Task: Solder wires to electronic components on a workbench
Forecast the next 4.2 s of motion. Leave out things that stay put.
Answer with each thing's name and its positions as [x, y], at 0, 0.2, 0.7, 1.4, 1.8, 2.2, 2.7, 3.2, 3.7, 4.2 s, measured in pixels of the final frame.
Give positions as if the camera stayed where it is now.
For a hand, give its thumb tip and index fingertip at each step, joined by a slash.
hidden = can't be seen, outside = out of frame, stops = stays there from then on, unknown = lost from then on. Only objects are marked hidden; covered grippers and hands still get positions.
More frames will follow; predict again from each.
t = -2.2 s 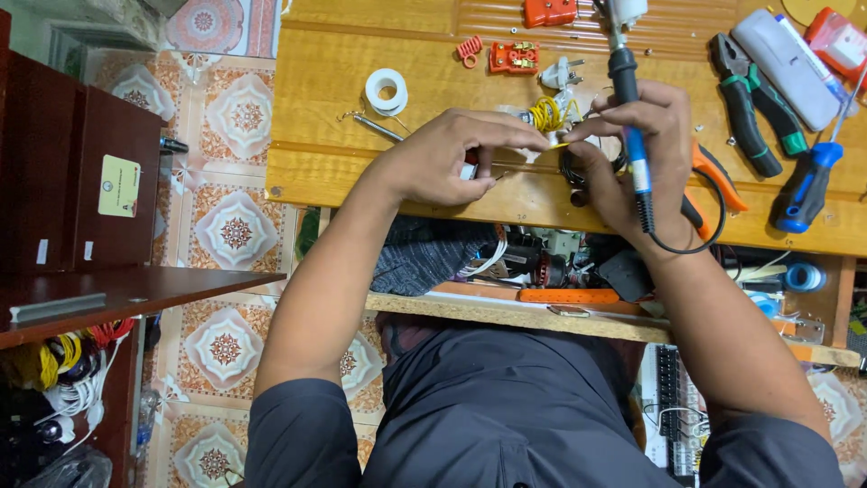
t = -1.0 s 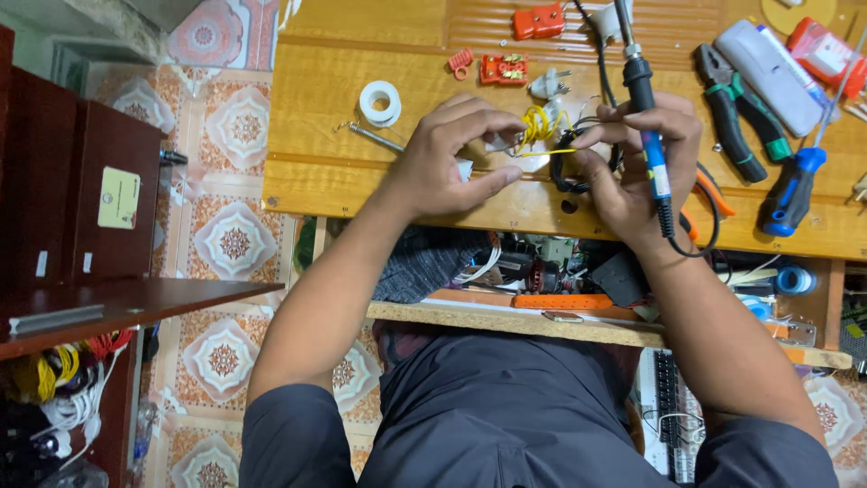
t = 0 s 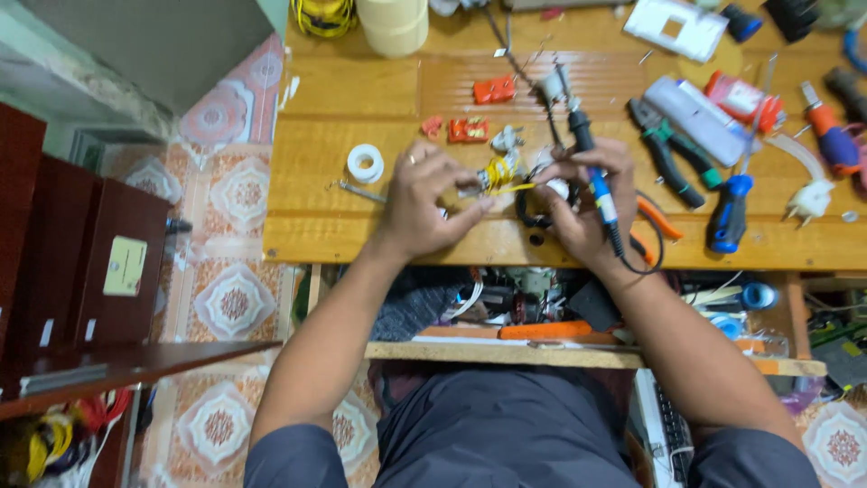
blue and black soldering iron: [591, 160] [584, 152] [584, 159] [575, 159] [580, 158] [642, 172] [644, 253] [600, 281] [578, 291] [564, 287]
left hand: [488, 201]/[476, 185] [486, 197]/[479, 192] [481, 177]/[488, 171] [508, 204]/[519, 200] [512, 203]/[515, 200] [502, 197]/[498, 199] [497, 195]/[493, 199] [494, 194]/[498, 193] [496, 201]/[495, 199] [497, 203]/[495, 201]
right hand: [543, 187]/[585, 159] [538, 183]/[578, 159] [541, 188]/[577, 163] [535, 190]/[565, 166] [538, 183]/[569, 163] [649, 188]/[645, 174] [649, 259]/[659, 241] [600, 285]/[605, 271] [571, 296]/[584, 284] [555, 288]/[567, 276]

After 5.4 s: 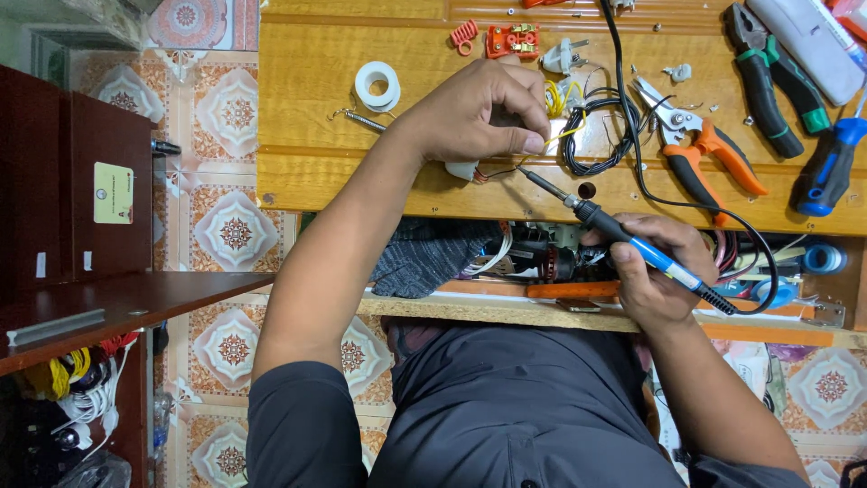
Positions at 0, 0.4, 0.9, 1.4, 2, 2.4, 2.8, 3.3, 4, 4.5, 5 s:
blue and black soldering iron: [625, 240] [622, 239] [615, 248] [614, 250] [611, 250] [618, 259] [644, 260] [672, 252] [704, 227] [690, 116] [647, 101]
right hand: [618, 243]/[631, 227] [617, 244]/[631, 228] [603, 251]/[619, 237] [599, 255]/[620, 241] [599, 257]/[617, 245] [612, 266]/[627, 252] [645, 267]/[656, 252] [684, 262]/[696, 254] [715, 243]/[727, 233] [607, 161]/[634, 146] [580, 139]/[601, 129]

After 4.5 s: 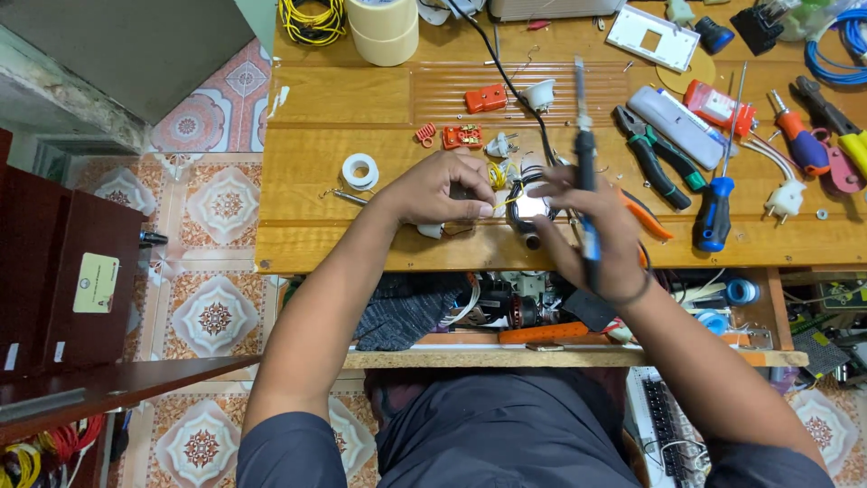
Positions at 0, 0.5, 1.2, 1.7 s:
blue and black soldering iron: [587, 176] [559, 169] [558, 173] [532, 182]
left hand: [495, 216]/[495, 210] [496, 216]/[496, 209] [461, 244]/[462, 210] [454, 224]/[446, 225]
right hand: [538, 212]/[553, 199] [518, 198]/[530, 190] [514, 214]/[530, 197] [499, 209]/[506, 204]

